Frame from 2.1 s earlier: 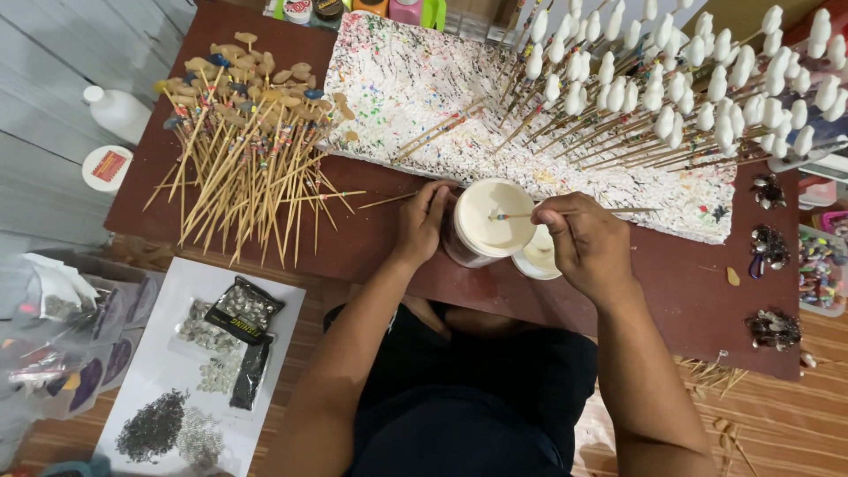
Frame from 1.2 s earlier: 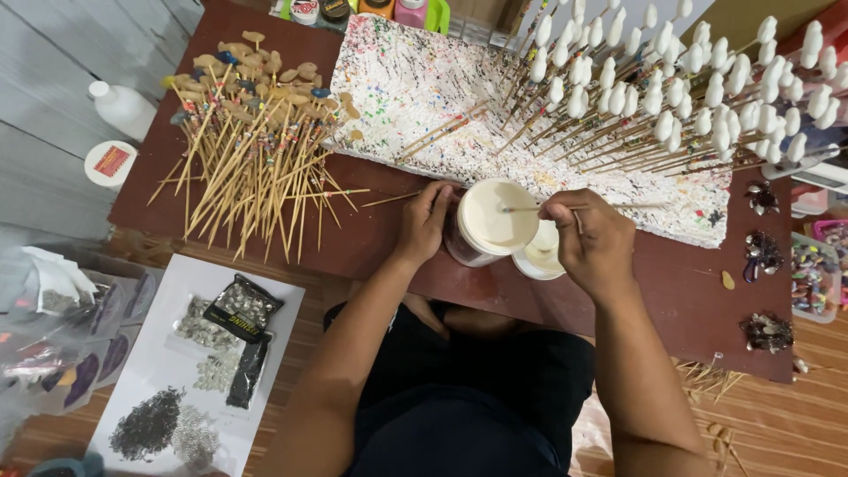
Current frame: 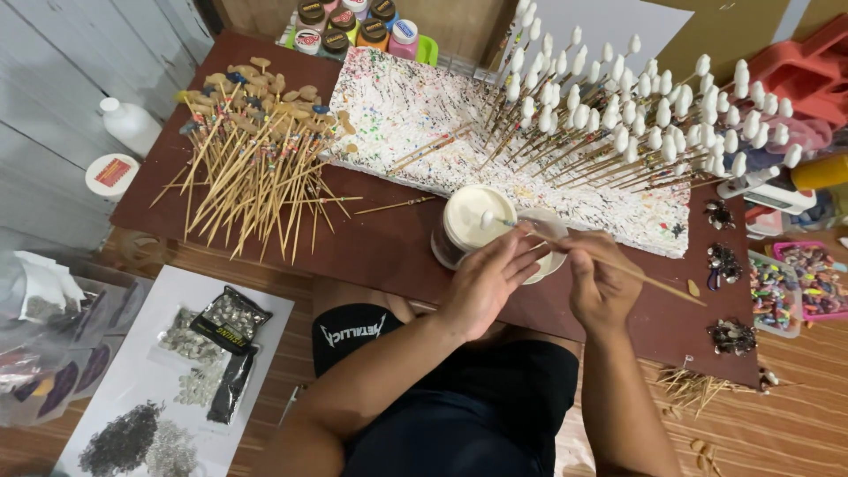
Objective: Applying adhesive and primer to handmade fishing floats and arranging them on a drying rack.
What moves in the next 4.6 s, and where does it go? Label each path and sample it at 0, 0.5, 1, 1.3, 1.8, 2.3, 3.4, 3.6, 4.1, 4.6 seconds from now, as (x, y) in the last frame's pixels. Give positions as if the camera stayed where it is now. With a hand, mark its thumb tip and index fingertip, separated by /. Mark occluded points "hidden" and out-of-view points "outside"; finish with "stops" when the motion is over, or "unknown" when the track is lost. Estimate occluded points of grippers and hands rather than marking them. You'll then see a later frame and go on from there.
white-coated fishing float on a bamboo skewer: (590, 257) (548, 263) (538, 244) (536, 245) (535, 245) (540, 241) (534, 244) (542, 239) (538, 245) (551, 257)
left hand: (511, 238)/(532, 223) (521, 240)/(539, 237) (517, 249)/(528, 226) (522, 256)/(527, 226) (523, 258)/(520, 225) (523, 258)/(522, 225) (521, 260)/(520, 224) (520, 260)/(520, 225) (526, 261)/(523, 222) (426, 210)/(446, 204)
right hand: (576, 245)/(561, 244) (565, 285)/(558, 273) (552, 260)/(536, 249) (547, 259)/(529, 246) (548, 262)/(533, 248) (556, 258)/(539, 243) (546, 260)/(532, 246) (558, 256)/(543, 242) (548, 258)/(533, 244) (547, 256)/(540, 245)

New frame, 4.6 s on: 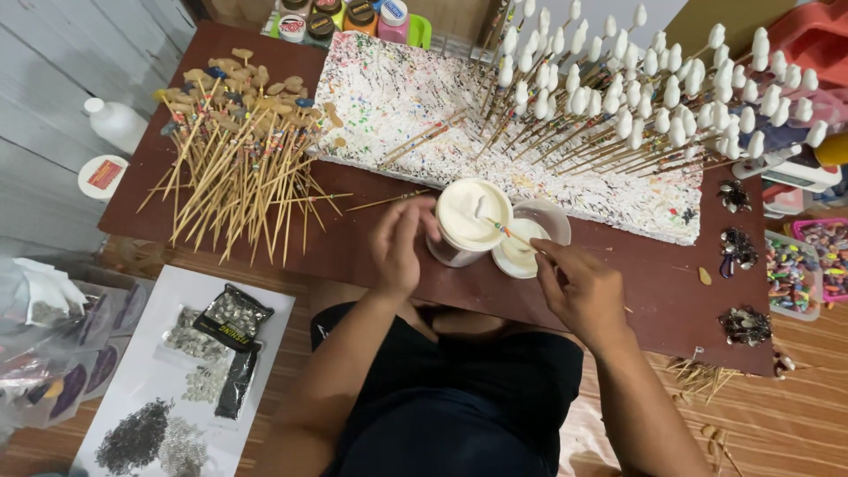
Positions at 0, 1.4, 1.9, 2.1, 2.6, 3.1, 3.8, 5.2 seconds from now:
white-coated fishing float on a bamboo skewer: (546, 256) (566, 235) (567, 236) (570, 234) (606, 263) (598, 264) (594, 242) (600, 252)
left hand: (412, 208)/(434, 201) (432, 191)/(440, 187) stops
right hand: (542, 254)/(534, 244) (565, 237)/(554, 233) (569, 239)/(563, 231) (575, 239)/(571, 231) (590, 255)/(589, 250) (589, 261)/(586, 257) (581, 243)/(574, 248) (586, 257)/(576, 252)

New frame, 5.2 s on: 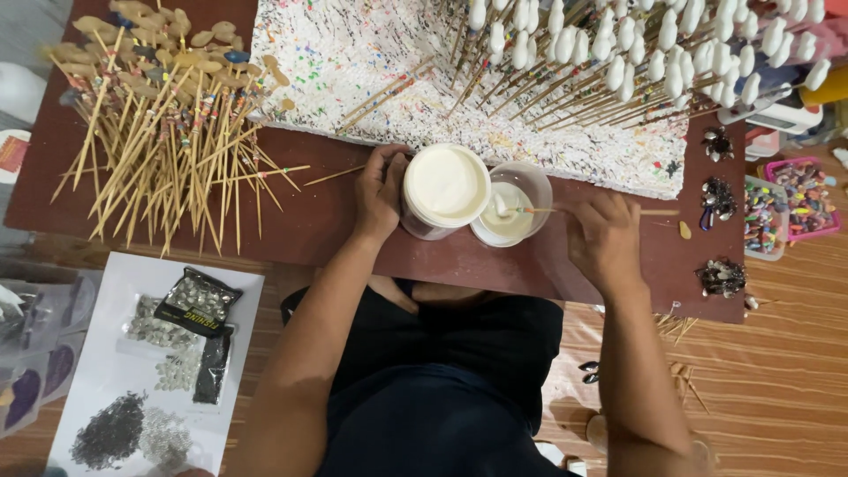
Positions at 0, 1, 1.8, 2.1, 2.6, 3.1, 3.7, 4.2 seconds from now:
white-coated fishing float on a bamboo skewer: (583, 211) (572, 223) (574, 228) (575, 229) stops
right hand: (568, 216)/(557, 212) (570, 221)/(568, 215) (574, 227)/(569, 221) (573, 229)/(567, 223) (575, 230)/(571, 224) (579, 234)/(575, 228) (573, 232)/(569, 224) (570, 233)/(567, 231)

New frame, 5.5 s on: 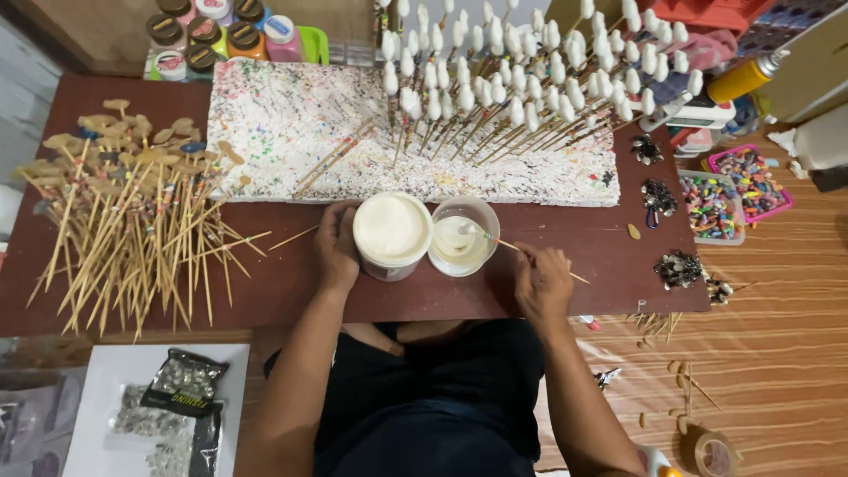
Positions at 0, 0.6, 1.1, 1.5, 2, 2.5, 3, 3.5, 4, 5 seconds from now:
white-coated fishing float on a bamboo skewer: (525, 253) (519, 250) (527, 251) (598, 205) (609, 137) (582, 131) (575, 135) (573, 135) (570, 137) (562, 139)
left hand: (353, 212)/(360, 205) (393, 291)/(396, 290) (502, 300)/(502, 289) (549, 252)/(539, 226) (548, 222)/(528, 191) stops
right hand: (520, 253)/(515, 246) (522, 257)/(519, 247) (535, 258)/(534, 255) (594, 218)/(592, 211) (589, 146)/(592, 144) (567, 144)/(569, 140) (561, 145)/(564, 142) (561, 146)/(564, 143) (558, 146)/(559, 144) (551, 150)/(552, 149)

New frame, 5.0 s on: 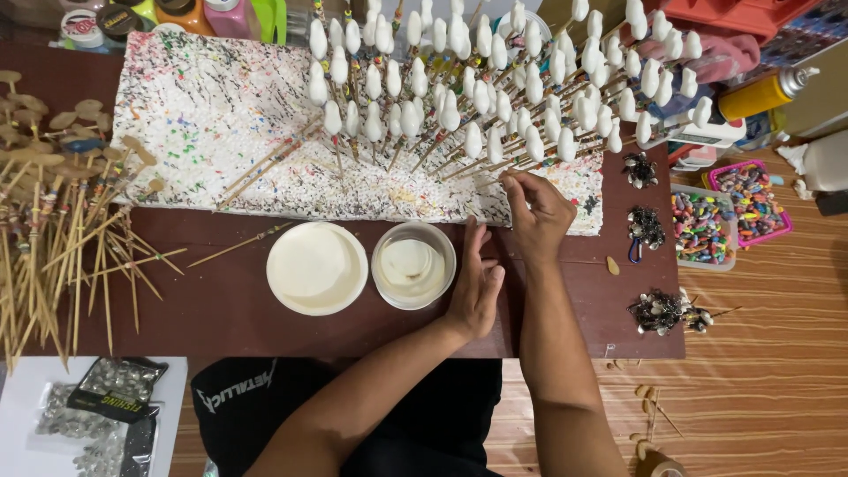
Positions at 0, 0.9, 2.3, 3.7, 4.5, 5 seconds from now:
tan fishing float on a bamboo skewer: hidden hidden hidden (73, 245) (35, 274) (326, 310)
left hand: (498, 268)/(481, 224) (497, 268)/(479, 224) (458, 341)/(456, 290) (88, 210)/(88, 199) (56, 257)/outside (209, 255)/(224, 215)
right hand: (511, 181)/(512, 180) (506, 181)/(508, 179) (519, 276)/(524, 268) (207, 299)/(192, 282) (228, 350)/(217, 329) (322, 321)/(302, 304)

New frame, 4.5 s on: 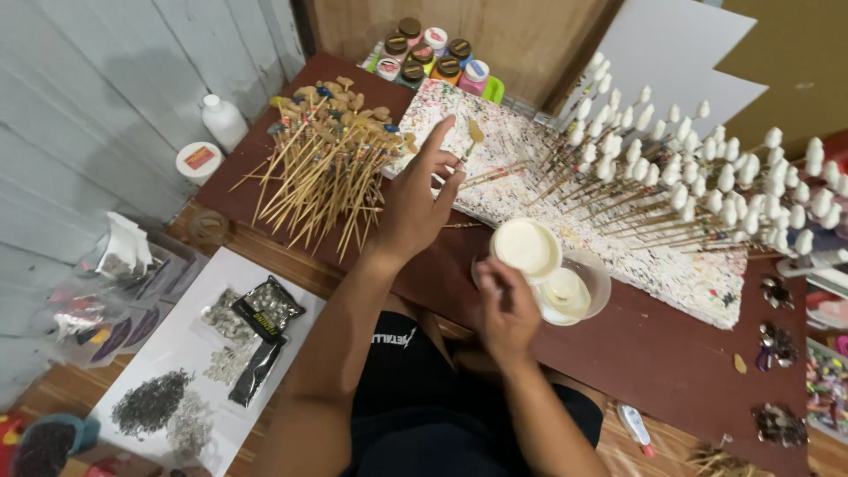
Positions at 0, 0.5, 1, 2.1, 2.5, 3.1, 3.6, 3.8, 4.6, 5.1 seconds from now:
tan fishing float on a bamboo skewer: (448, 179) (575, 268) (602, 276) (591, 249) (572, 245) (577, 243) (581, 242) (584, 239) (566, 242) (588, 236)
left hand: (460, 175)/(448, 119) (512, 209)/(519, 192) (517, 224)/(521, 215) (477, 238)/(482, 233) stops
right hand: (487, 276)/(489, 259) (570, 274)/(566, 257) (599, 273)/(592, 263) (580, 240)/(572, 259) (556, 240)/(554, 252) (558, 238)/(560, 259) (562, 236)/(561, 258) (568, 233)/(562, 254) stops

